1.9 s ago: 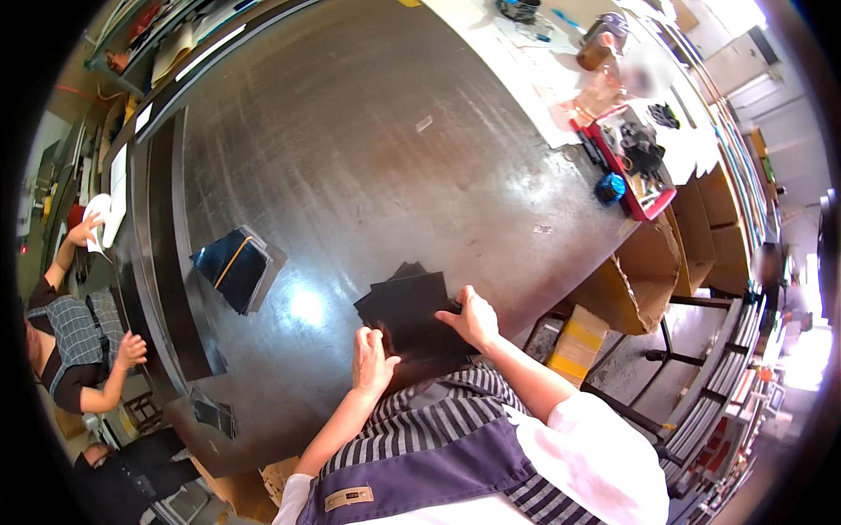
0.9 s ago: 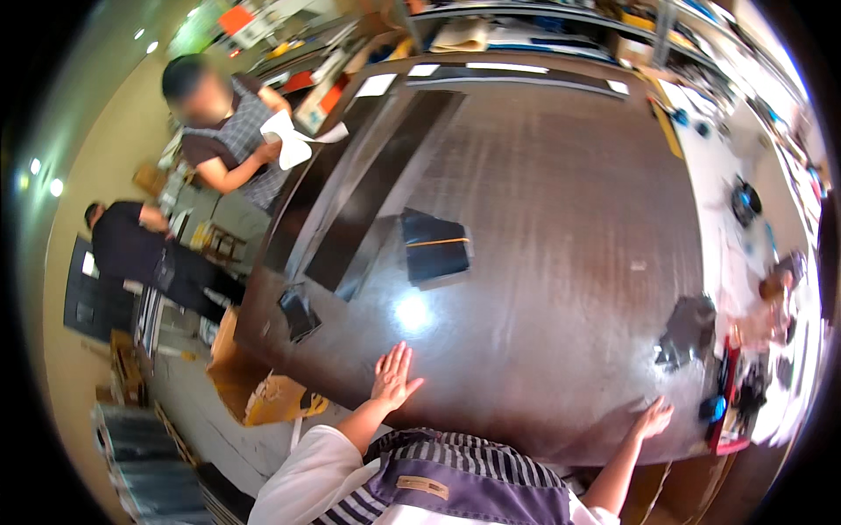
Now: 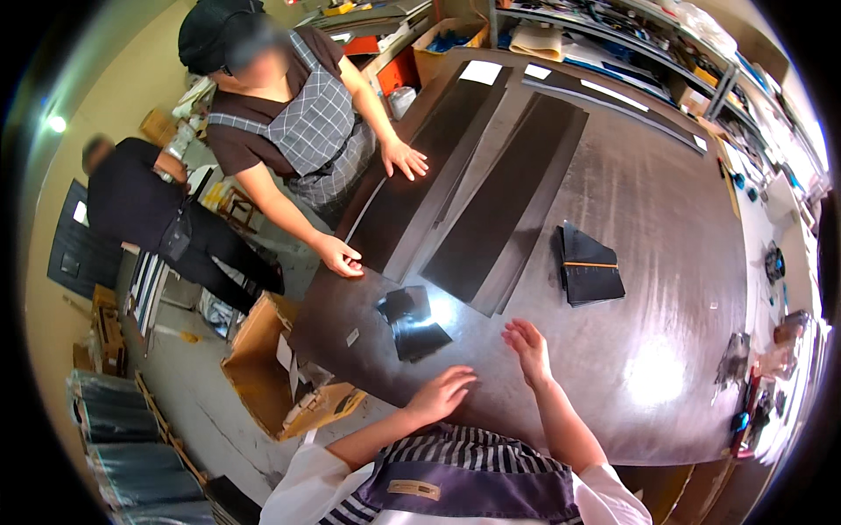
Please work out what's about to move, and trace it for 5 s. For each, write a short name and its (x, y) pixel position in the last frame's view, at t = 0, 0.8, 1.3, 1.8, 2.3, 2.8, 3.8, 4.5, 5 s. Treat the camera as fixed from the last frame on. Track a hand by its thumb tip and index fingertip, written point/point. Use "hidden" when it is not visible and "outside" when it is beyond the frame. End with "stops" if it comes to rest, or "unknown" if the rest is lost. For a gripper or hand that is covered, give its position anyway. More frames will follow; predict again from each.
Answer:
long black sheets with white backing: (510, 197) (510, 197) (519, 202) (514, 194) (604, 266) (574, 386) (581, 390) (587, 385) (592, 332)
large rubber-banded bundle of black pieces: (589, 265) (589, 265) (589, 265) (589, 265) (589, 265) (589, 265) (596, 232) (583, 230) (583, 230)
left hand: (465, 392)/(474, 379) (432, 317)/(442, 312) (442, 275)/(421, 260) (432, 252)/(419, 248) (505, 229)/(531, 234) (478, 369)/(489, 364) (502, 399)/(507, 401) (473, 370)/(475, 371) (499, 336)/(498, 351)
right hand: (512, 332)/(512, 322) (516, 290)/(527, 289) (507, 273)/(519, 281) (502, 244)/(510, 233) (647, 394)/(649, 365) (692, 429)/(691, 420) (606, 257)/(600, 253) (610, 364)/(617, 348) (631, 307)/(630, 305)

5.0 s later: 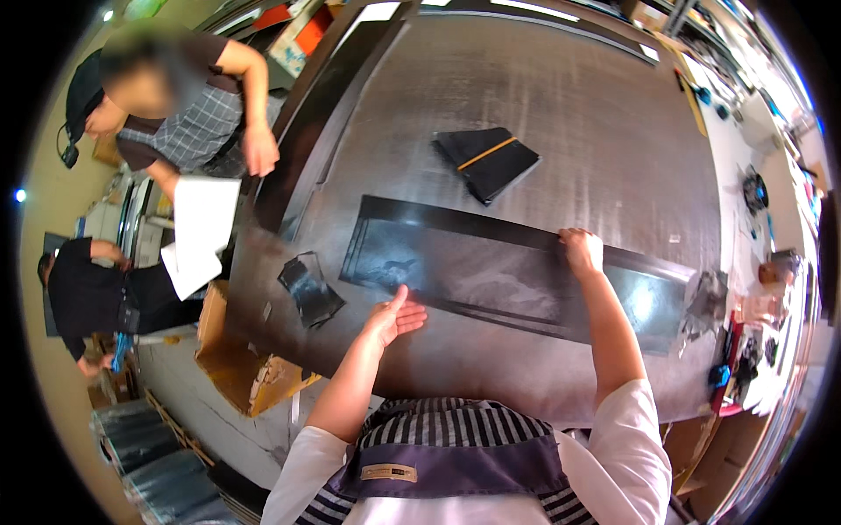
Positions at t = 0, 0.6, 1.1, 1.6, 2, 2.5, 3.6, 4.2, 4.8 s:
long black sheets with white backing: (515, 273) (488, 349) (507, 354) stops
left hand: (405, 288)/(413, 302) (403, 365)/(399, 339) (410, 370)/(418, 345) (332, 334)/(330, 312) (317, 300)/(294, 285) (312, 296)/(299, 292) (305, 303)/(293, 288) (300, 297)/(289, 280) (315, 330)/(313, 313)
right hand: (564, 241)/(562, 238) (590, 336)/(587, 326) (513, 368)/(533, 350) (511, 369)/(531, 351) (512, 369)/(531, 352) (510, 368)/(530, 352) (497, 368)/(519, 353) (496, 360)/(520, 346) (494, 358)/(519, 344)

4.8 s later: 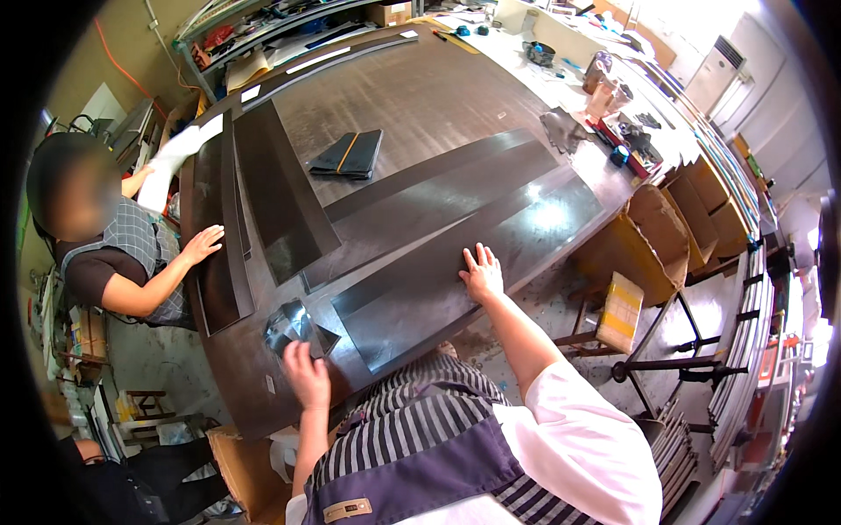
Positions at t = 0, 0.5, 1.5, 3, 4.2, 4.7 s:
long black sheets with white backing: (467, 266) (467, 266) (485, 258) (487, 269) stops
small stack of narrow glossy black pieces: (294, 331) (294, 331) (294, 331) (296, 337) (338, 316) (589, 190)
left hand: (319, 363)/(307, 345) (390, 356)/(380, 338) (390, 361)/(365, 348) (313, 354)/(295, 365) (363, 341)/(355, 343) (438, 311)/(422, 296)
right hand: (461, 274)/(467, 250) (459, 274)/(465, 250) (579, 210)/(584, 200) (323, 336)/(323, 321) (362, 334)/(361, 309) (591, 202)/(597, 187)

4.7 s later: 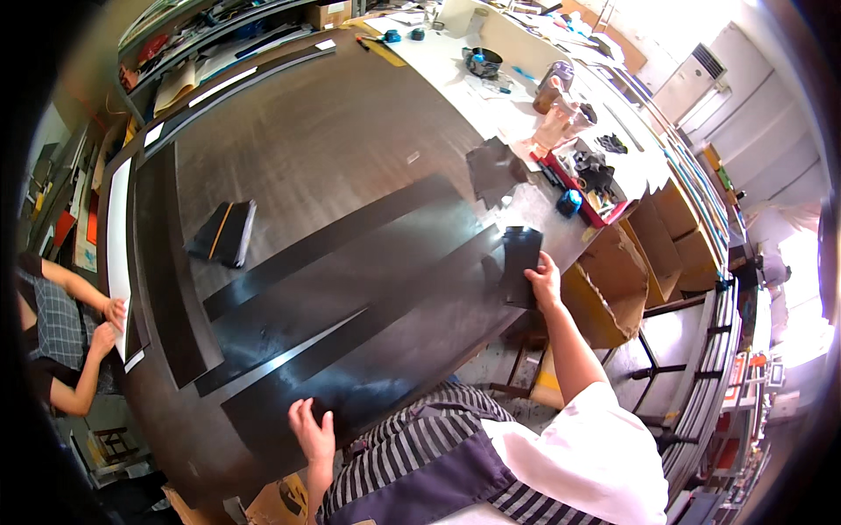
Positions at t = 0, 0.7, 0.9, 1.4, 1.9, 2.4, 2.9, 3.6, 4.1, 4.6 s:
loose stack of wide black cut pieces: (495, 171) (495, 171) (495, 171) (485, 180) (491, 172) (509, 125) (467, 217) (214, 444) (210, 436) (210, 436)
small stack of narrow glossy black pieces: (522, 265) (543, 232) stops
left hand: (328, 417)/(310, 402) (319, 398)/(298, 390) (386, 323)/(371, 306) (496, 227)/(488, 202) (497, 227)/(488, 203) (528, 205)/(524, 202) (454, 248)/(443, 243) (223, 468)/(220, 465) (240, 342)/(223, 340) (219, 252)/(220, 264)
right hand: (525, 272)/(537, 251) (544, 252)/(540, 242) (532, 226)/(532, 214) (490, 161)/(501, 158) (489, 166)/(488, 161) (523, 128)/(511, 116) (497, 214)/(485, 202) (442, 313)/(428, 282) (445, 317)/(431, 284) (445, 323)/(433, 291)

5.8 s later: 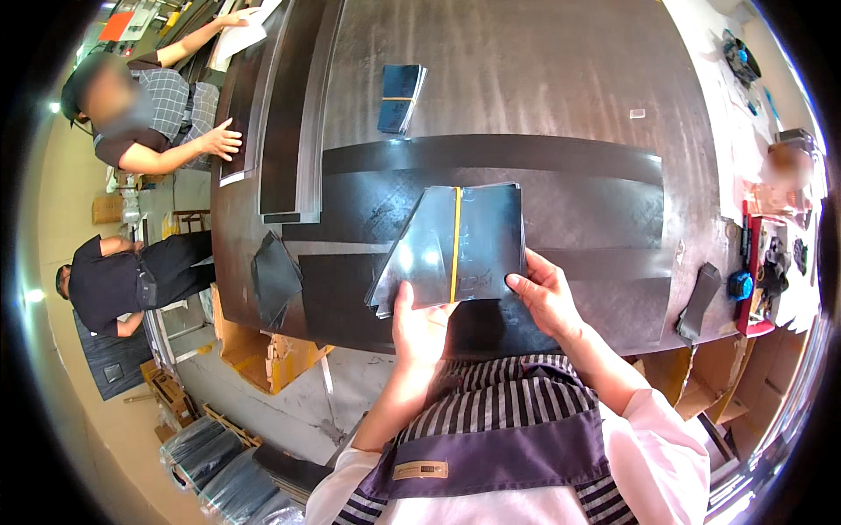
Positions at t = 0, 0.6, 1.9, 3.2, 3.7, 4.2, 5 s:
long black sheets with white backing: (493, 315) (493, 315) (493, 315) (493, 315) (506, 307) (494, 324) (554, 306)
large rubber-banded bundle of black pieces: (453, 245) (461, 270) (233, 307) (234, 300) stops
left hand: (405, 283)/(428, 259) (426, 315)/(428, 285) (234, 331)/(242, 321) unknown
right hand: (509, 278)/(503, 247) (526, 273)/(506, 256) (464, 332)/(462, 308) (684, 303)/(697, 288) (692, 321)/(693, 313) (690, 316)/(691, 307) (641, 311)/(632, 301)

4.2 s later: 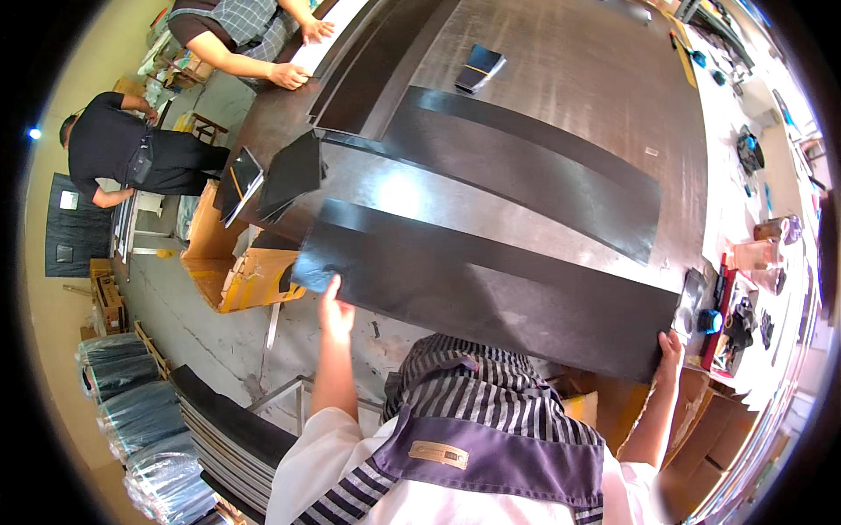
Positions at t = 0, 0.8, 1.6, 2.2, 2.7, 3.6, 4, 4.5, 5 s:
long black sheets with white backing: (486, 286) (537, 277) (559, 285) (535, 267) (570, 272) stops
narrow black piece with white backing: hidden hidden hidden hidden hidden (647, 305) (628, 307) stops
left hand: (335, 276)/(338, 269) (592, 341)/(611, 336) (590, 339)/(606, 335) (340, 239)/(304, 244) (427, 248)/(416, 224) (637, 320)/(636, 311) (619, 309)/(619, 308) (624, 303)/(622, 292) (622, 302)/(620, 293)
right hand: (663, 335)/(664, 329) (621, 316)/(613, 307) (620, 314)/(613, 306) (652, 305)/(659, 302) (664, 325)/(672, 326) (636, 351)/(646, 342) (635, 341)/(632, 342) stops

